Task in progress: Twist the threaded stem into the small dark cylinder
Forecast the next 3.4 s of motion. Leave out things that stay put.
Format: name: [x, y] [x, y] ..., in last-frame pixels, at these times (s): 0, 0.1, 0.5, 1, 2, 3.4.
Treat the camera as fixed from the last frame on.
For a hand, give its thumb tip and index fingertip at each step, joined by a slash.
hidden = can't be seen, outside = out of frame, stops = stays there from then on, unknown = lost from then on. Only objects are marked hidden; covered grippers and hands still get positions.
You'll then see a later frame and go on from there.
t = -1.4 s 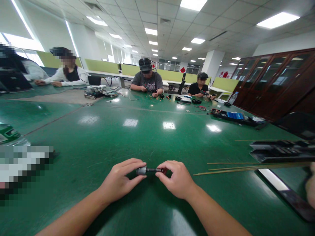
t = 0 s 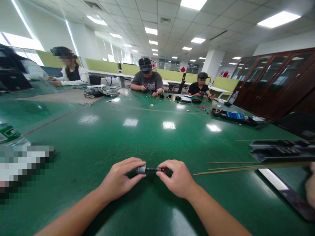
silver cylinder with black threaded stem: [144, 170] [144, 170] [144, 169] [144, 169] [143, 169] [141, 163]
left hand: [142, 174]/[146, 164] [142, 174]/[146, 164] [142, 174]/[146, 164] [142, 174]/[146, 164] [141, 174]/[145, 164] [140, 169]/[142, 158]

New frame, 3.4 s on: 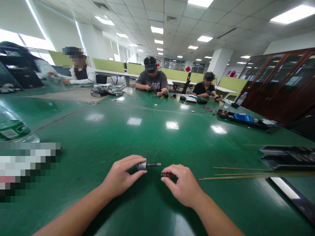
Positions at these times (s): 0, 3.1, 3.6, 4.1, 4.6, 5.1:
silver cylinder with black threaded stem: hidden hidden hidden hidden [143, 174] [149, 179]
small dark coiled sleeve: hidden hidden hidden hidden [149, 173] [156, 180]
right hand: [165, 177]/[163, 175] [159, 210]/[154, 195] [158, 211]/[153, 195] [163, 189]/[160, 182] [161, 184]/[160, 166] [158, 190]/[156, 175]

